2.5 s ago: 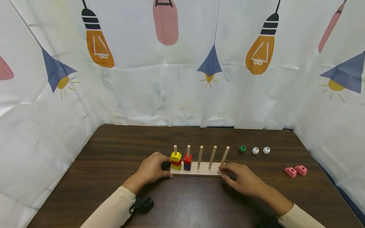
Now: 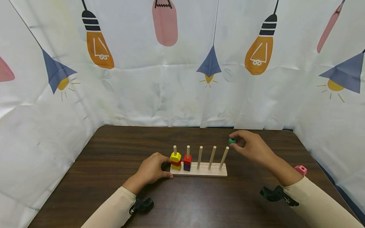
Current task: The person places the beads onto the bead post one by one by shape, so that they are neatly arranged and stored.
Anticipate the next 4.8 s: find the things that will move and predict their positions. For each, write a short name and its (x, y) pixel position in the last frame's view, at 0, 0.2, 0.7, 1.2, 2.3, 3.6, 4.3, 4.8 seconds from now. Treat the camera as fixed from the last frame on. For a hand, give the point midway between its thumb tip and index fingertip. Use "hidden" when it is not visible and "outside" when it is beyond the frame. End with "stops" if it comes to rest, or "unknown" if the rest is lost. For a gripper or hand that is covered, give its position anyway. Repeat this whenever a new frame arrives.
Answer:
green round bead: (232, 141) (230, 139) (226, 136) (216, 140) (204, 143) (201, 153) (199, 161) (199, 165)
right hand: (226, 143) (224, 142) (220, 139) (210, 143) (197, 146) (198, 146) (200, 153) (198, 157)

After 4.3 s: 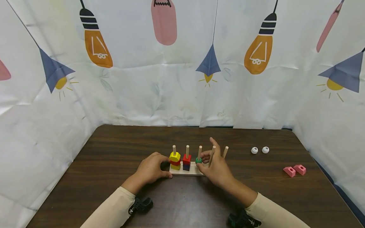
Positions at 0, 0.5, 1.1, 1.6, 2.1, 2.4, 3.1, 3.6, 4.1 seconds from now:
right hand: (199, 152) (197, 157) (197, 158) (201, 165) (215, 176) (227, 170) (248, 149) (249, 151) (245, 150)

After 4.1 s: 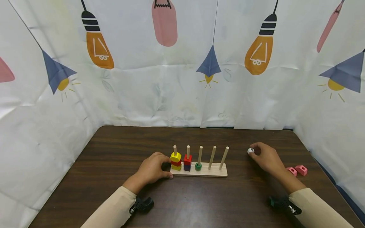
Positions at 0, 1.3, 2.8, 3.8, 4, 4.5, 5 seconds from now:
white round bead: (251, 151) (237, 142) (216, 141) (202, 144) (201, 145) (200, 148) (200, 152)
right hand: (246, 151) (233, 143) (211, 143) (197, 147) (196, 148) (194, 149) (198, 145)

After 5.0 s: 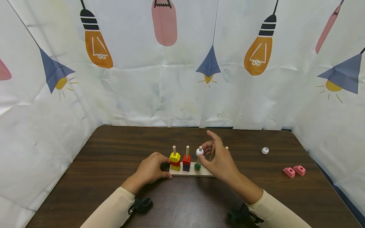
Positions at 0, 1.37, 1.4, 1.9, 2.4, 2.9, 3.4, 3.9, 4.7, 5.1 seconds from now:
white round bead: (200, 152) (198, 163) stops
white round bead: (265, 151) (265, 151) (265, 151) (265, 151) (265, 151) (265, 151) (267, 150) (265, 150) (263, 152) (252, 150)
right hand: (198, 145) (198, 158) (198, 159) (206, 170) (219, 177) (243, 158) (259, 149) (259, 148) (258, 150) (247, 151)

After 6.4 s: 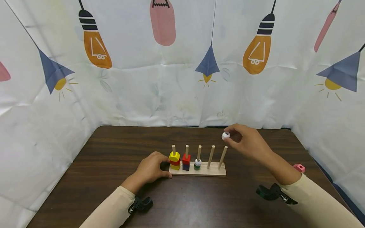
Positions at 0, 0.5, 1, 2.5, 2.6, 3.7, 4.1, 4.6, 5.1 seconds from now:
white round bead: (226, 136) (214, 139) (205, 142) (199, 153) (199, 155) (199, 158) stops
right hand: (220, 138) (208, 141) (199, 144) (197, 145) (198, 146) (202, 160) (211, 175) (239, 171) (270, 164)

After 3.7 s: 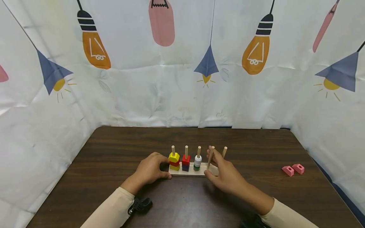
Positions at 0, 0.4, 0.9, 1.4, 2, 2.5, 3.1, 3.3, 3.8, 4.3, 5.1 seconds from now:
pink trapezoid bead: (288, 171) (288, 171) (288, 171) (288, 171) (287, 170) (282, 168) (276, 166) (269, 164) (247, 157) (238, 148) (231, 140)
right hand: (202, 161) (211, 175) (239, 171) (269, 164) (279, 168) (277, 166) (272, 164) (264, 164) (243, 158) (234, 151) (226, 142)

